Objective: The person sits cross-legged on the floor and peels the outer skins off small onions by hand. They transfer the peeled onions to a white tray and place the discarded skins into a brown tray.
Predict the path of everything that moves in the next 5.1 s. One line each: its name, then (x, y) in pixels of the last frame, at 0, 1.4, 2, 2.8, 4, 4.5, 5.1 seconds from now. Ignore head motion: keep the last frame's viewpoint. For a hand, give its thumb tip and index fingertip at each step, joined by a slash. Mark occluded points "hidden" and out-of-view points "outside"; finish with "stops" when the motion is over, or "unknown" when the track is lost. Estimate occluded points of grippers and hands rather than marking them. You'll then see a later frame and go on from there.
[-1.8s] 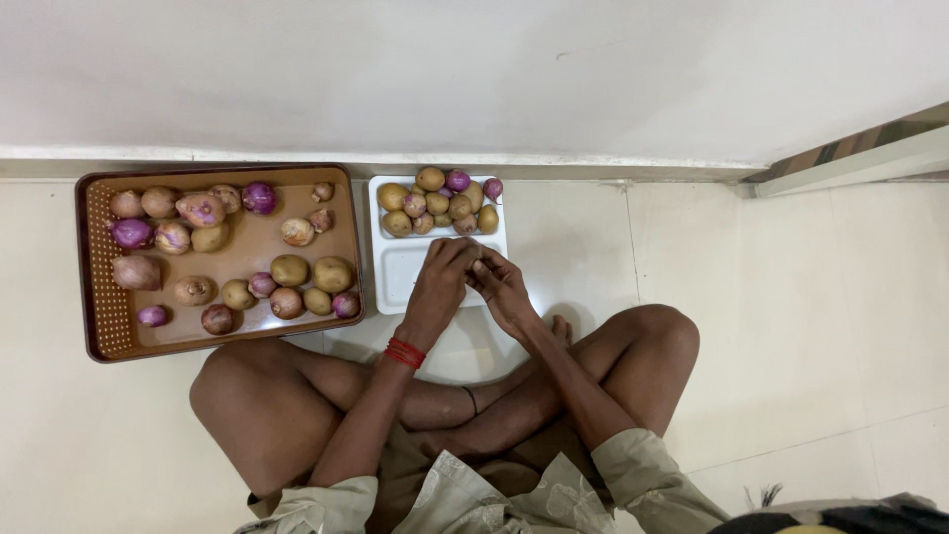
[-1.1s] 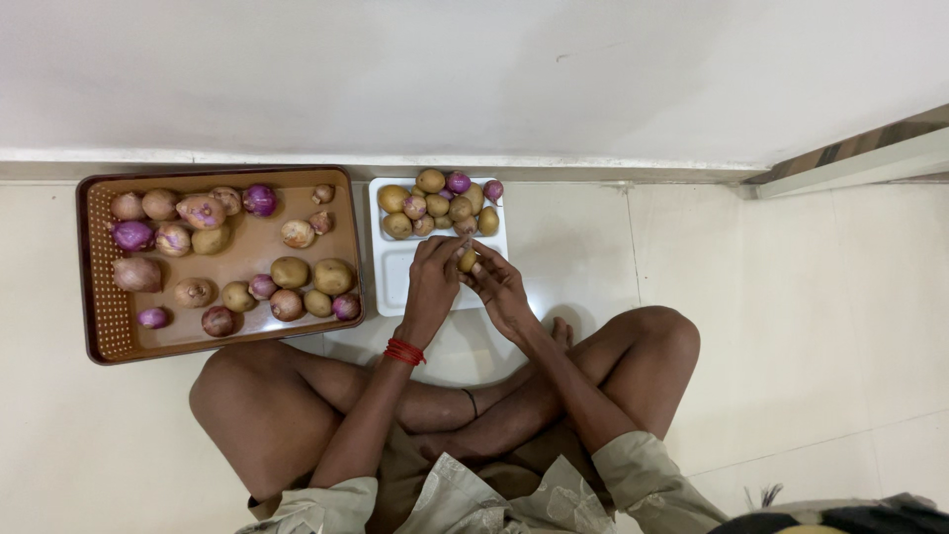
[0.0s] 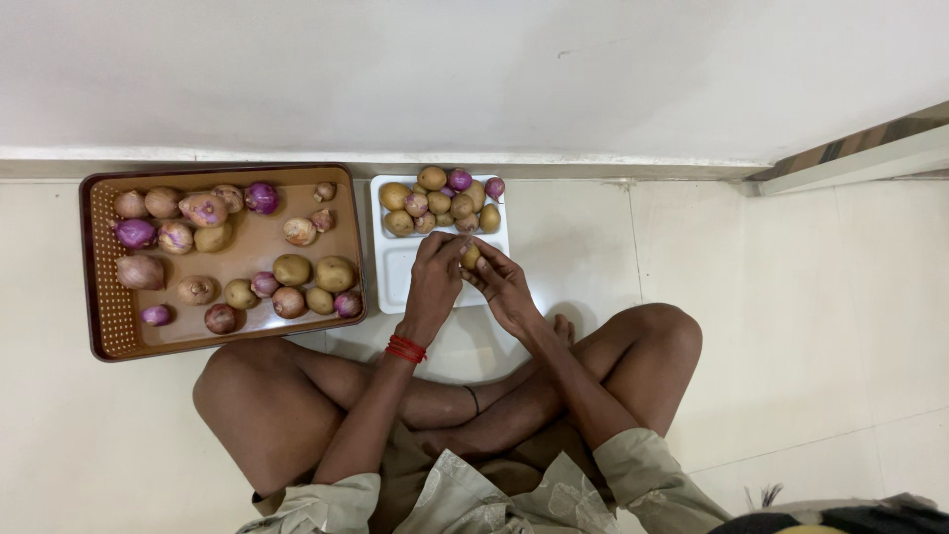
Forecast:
small grey cloth: (464, 248) (473, 260) (464, 250) (482, 257) (476, 252) (477, 254) (460, 251)
left hand: (456, 258)/(468, 238) (466, 280)/(484, 262) (461, 260)/(473, 244) (462, 281)/(484, 259) (464, 272)/(479, 255) (464, 276)/(486, 257) (457, 255)/(470, 241)
right hand: (480, 261)/(470, 241) (497, 250)/(482, 237) (487, 258)/(474, 244) (480, 265)/(485, 231) (489, 255)/(480, 236) (487, 259)/(476, 246) (479, 266)/(473, 246)

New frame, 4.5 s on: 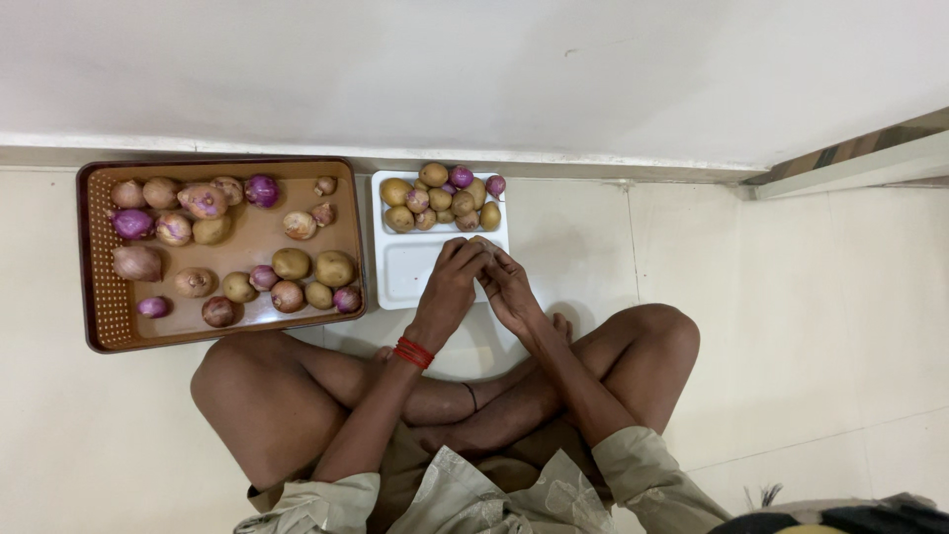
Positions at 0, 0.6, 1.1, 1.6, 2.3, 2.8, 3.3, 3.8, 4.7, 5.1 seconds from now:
left hand: (467, 274)/(489, 256) (460, 253)/(473, 239) (462, 250)/(474, 237) (470, 268)/(484, 248) (463, 258)/(474, 238) (460, 262)/(471, 239) (459, 260)/(471, 239) (467, 273)/(485, 256) (475, 282)/(492, 258) (482, 286)/(494, 257)

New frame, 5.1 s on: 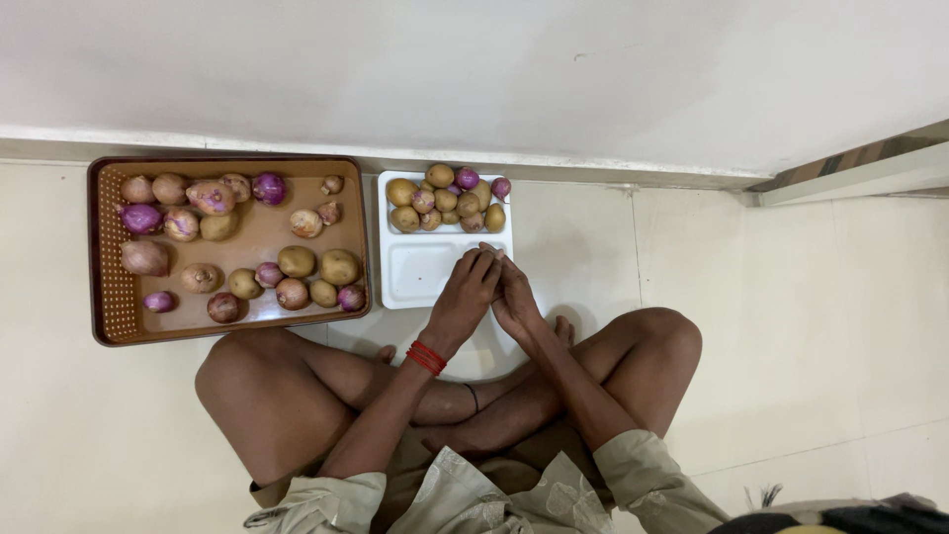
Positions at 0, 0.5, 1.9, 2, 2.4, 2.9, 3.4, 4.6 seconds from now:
small grey cloth: (494, 257) (469, 250) (481, 259) (485, 260) (489, 263) (493, 260) (487, 260) (481, 259)
left hand: (483, 286)/(496, 258) (461, 256)/(473, 238) (473, 275)/(491, 260) (474, 278)/(491, 261) (474, 284)/(496, 263) (476, 292)/(498, 262) (473, 283)/(493, 262) (472, 274)/(491, 258)

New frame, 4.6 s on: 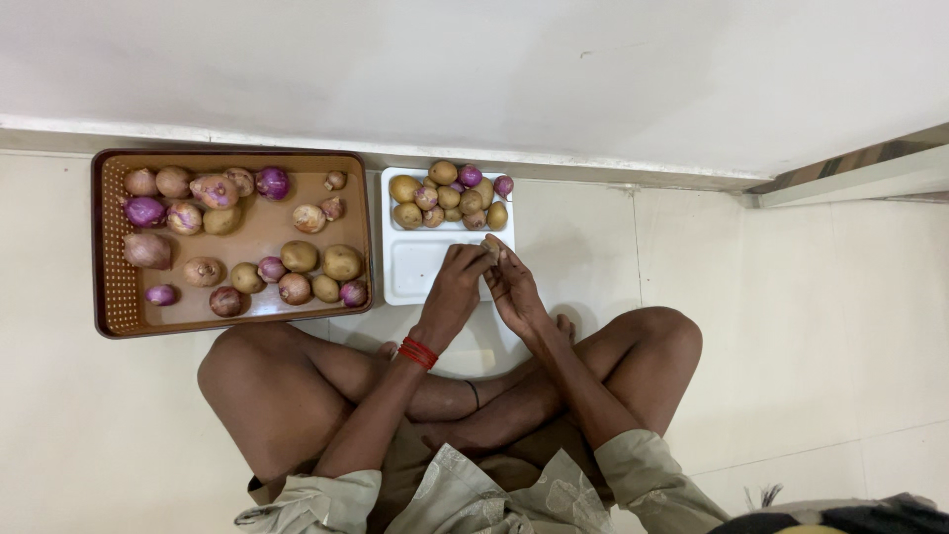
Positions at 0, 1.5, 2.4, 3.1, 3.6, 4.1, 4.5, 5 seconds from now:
small yellow-brown potato: (491, 246) hidden (477, 255) (476, 255) (480, 255) (491, 245) (498, 232) (496, 216)
small grey cloth: (483, 258) hidden (465, 246) (465, 279) (460, 274) (434, 238) (405, 234) (406, 235)
left hand: (474, 273)/(493, 257) (477, 278)/(494, 252) (465, 243)/(468, 238) (461, 263)/(471, 263) (455, 259)/(463, 261) (429, 220)/(436, 225) (413, 237)/(403, 227) (413, 239)/(406, 227)
right hand: (505, 254)/(490, 240) (488, 268)/(488, 242) (482, 267)/(500, 239) (481, 267)/(498, 240) (484, 266)/(492, 241) (496, 255)/(503, 232) (500, 240)/(504, 224) (506, 225)/(504, 205)

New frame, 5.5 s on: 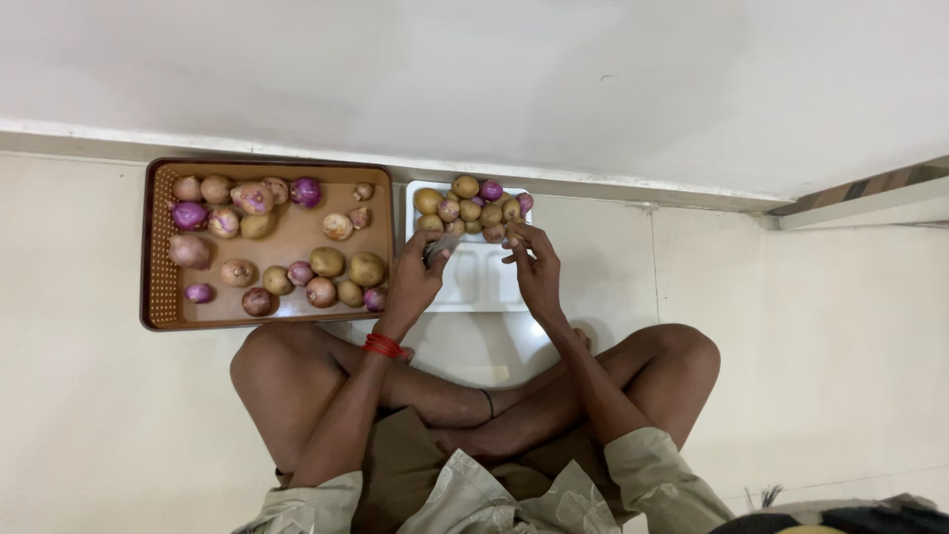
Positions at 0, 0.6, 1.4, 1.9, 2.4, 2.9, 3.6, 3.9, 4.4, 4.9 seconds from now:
small grey cloth: (440, 246) (445, 239) (450, 231) (473, 241) (492, 265) stops
small pink-purple onion: (301, 273) (301, 273) (344, 221) (496, 261) (496, 273) stops
left hand: (446, 250)/(438, 233) (446, 261)/(443, 251) (449, 254)/(438, 228) (469, 253)/(471, 232) (483, 279)/(496, 253) (487, 287)/(506, 268) (485, 279)/(499, 260) (484, 301)/(508, 276) (483, 303)/(506, 276) (485, 290)/(504, 271)
right hand: (512, 240)/(509, 226) (319, 247)/(313, 236) (356, 231)/(340, 200) (510, 271)/(503, 247) (507, 274)/(496, 265) (506, 275)/(497, 263) (490, 286)/(490, 265) (500, 285)/(506, 253) (497, 287)/(513, 248) (496, 291)/(518, 248)

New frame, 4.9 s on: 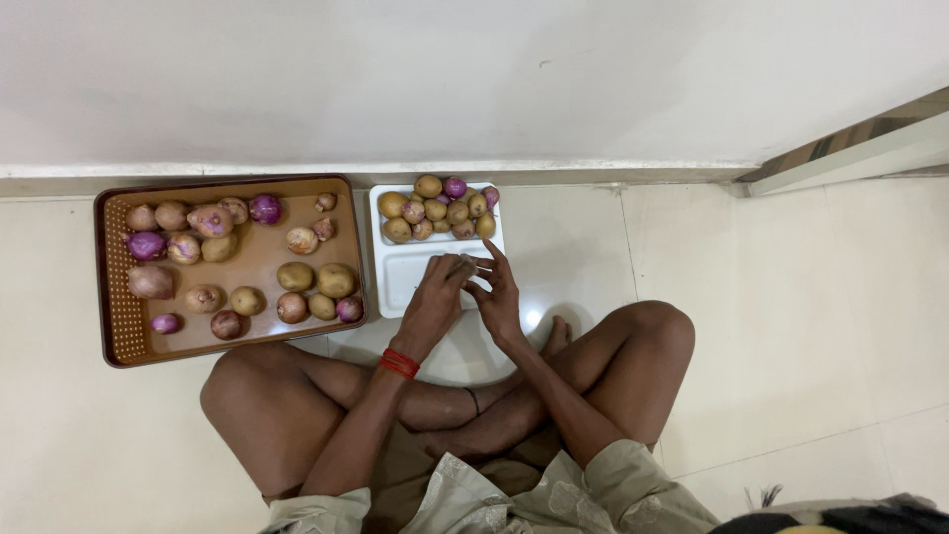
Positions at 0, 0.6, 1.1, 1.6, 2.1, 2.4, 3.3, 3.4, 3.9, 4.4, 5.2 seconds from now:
small grey cloth: (461, 268) (449, 266) (449, 260) (447, 260) (449, 264) (461, 269) (447, 259) (461, 273) (462, 274) (459, 272) (432, 258)
left hand: (454, 287)/(471, 266) (443, 274)/(457, 254) (443, 274)/(456, 249) (437, 273)/(453, 251) (444, 279)/(460, 258) (455, 308)/(470, 275) (442, 278)/(456, 251) (453, 302)/(473, 265) (450, 302)/(474, 272) (452, 299)/(472, 268) (424, 262)/(430, 237)
right hand: (467, 286)/(484, 241) (457, 289)/(470, 249) (458, 285)/(461, 261) (460, 282)/(459, 260) (457, 285)/(462, 260) (465, 284)/(471, 255) (468, 278)/(469, 259) (475, 272)/(471, 253) (481, 268)/(476, 261) (477, 272)/(476, 260) (466, 276)/(468, 255)

